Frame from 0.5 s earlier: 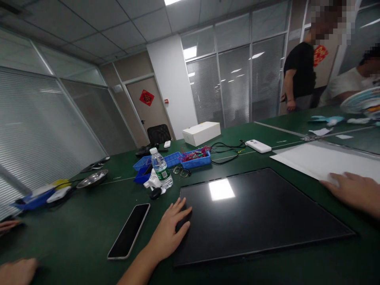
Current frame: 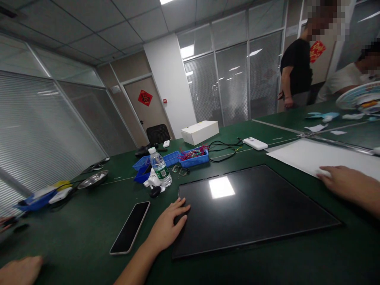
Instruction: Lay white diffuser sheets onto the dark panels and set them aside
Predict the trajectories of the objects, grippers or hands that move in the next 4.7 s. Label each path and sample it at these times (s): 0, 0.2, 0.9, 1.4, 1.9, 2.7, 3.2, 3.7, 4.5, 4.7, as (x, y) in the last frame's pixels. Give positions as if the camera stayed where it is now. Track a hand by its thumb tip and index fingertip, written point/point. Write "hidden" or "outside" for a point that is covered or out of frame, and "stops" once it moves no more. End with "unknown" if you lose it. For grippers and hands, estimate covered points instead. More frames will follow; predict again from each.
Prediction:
dark display panel: (236, 206) (232, 206) (225, 205) stops
translucent diffuser sheet: (330, 162) (332, 163) (272, 166) (252, 192) (249, 197) (240, 202) (237, 202) (233, 202) (226, 204) (226, 204)
left hand: (186, 216)/(191, 206) (182, 213)/(187, 205) (180, 210)/(184, 203) (181, 210)/(185, 202) (182, 210)/(186, 203) (184, 210)/(182, 198) (181, 208)/(180, 198) (181, 212)/(182, 199) (173, 214)/(181, 200) (173, 214)/(181, 200)
right hand: (318, 173)/(321, 170) (315, 177)/(320, 173) (290, 185)/(287, 179) (278, 204)/(270, 199) (289, 184)/(293, 179) (283, 184)/(285, 177) unknown

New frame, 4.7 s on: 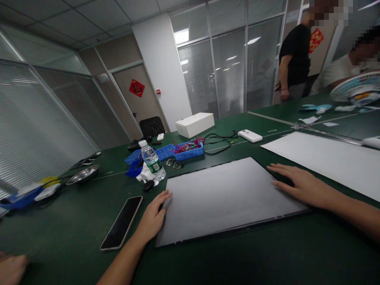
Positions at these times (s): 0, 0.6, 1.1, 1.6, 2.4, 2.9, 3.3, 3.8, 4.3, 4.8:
translucent diffuser sheet: (324, 158) (324, 158) (322, 156) (277, 178) (246, 188) (230, 196) (228, 195) (224, 195) (220, 196) (218, 196)
right hand: (274, 183)/(267, 167) (301, 167)/(310, 164) (310, 166)/(309, 163) (271, 194)/(260, 190) (271, 178)/(277, 162) (269, 182)/(268, 169) (270, 180)/(277, 164) (269, 182)/(269, 165) (268, 184)/(265, 168) (267, 184)/(265, 168)

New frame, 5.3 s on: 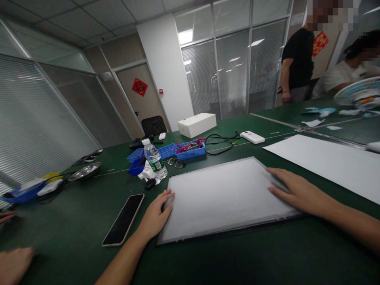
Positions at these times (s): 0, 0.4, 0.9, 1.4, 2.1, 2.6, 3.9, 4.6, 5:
opaque white sheet: (327, 162) (327, 162) (327, 162) (325, 162) (297, 172) (256, 187) (230, 195) (227, 196) (223, 197)
right hand: (271, 187)/(267, 170) (271, 190)/(264, 171) (296, 169)/(303, 158) (300, 172)/(301, 175) (282, 181)/(285, 187) (267, 215)/(261, 214) (275, 180)/(277, 169) (275, 180)/(275, 170) (275, 182)/(273, 170)

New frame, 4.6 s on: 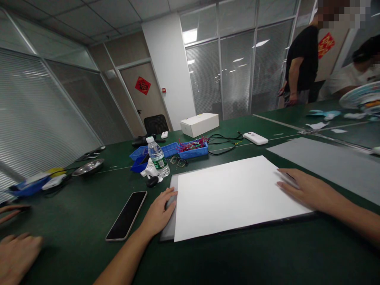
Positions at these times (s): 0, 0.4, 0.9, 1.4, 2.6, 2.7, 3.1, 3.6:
opaque white sheet: (232, 196) (229, 196) (222, 198) stops
translucent diffuser sheet: (331, 165) (331, 165) (331, 165) (331, 165) (332, 165) (333, 166) (336, 168) (323, 171)
right hand: (281, 181)/(280, 171) (280, 182)/(278, 171) (279, 187)/(272, 174) (280, 188)/(272, 176) (301, 173)/(303, 168) unknown

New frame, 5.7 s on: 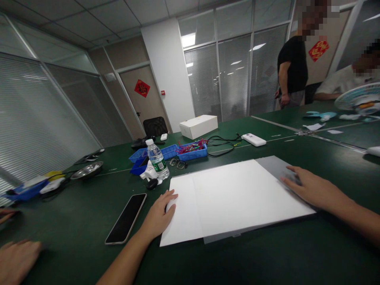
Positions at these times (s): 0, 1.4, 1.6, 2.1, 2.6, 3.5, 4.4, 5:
translucent diffuser sheet: hidden (243, 197) (240, 198) (233, 200) (231, 200) (226, 201) (223, 202) (222, 202)

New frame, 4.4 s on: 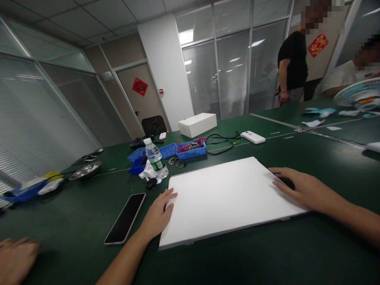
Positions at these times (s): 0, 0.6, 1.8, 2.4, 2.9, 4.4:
right hand: (276, 185)/(270, 171) (275, 188)/(267, 174) (287, 222)/(260, 188) (286, 222)/(261, 190) (288, 223)/(261, 191) (289, 221)/(264, 190)

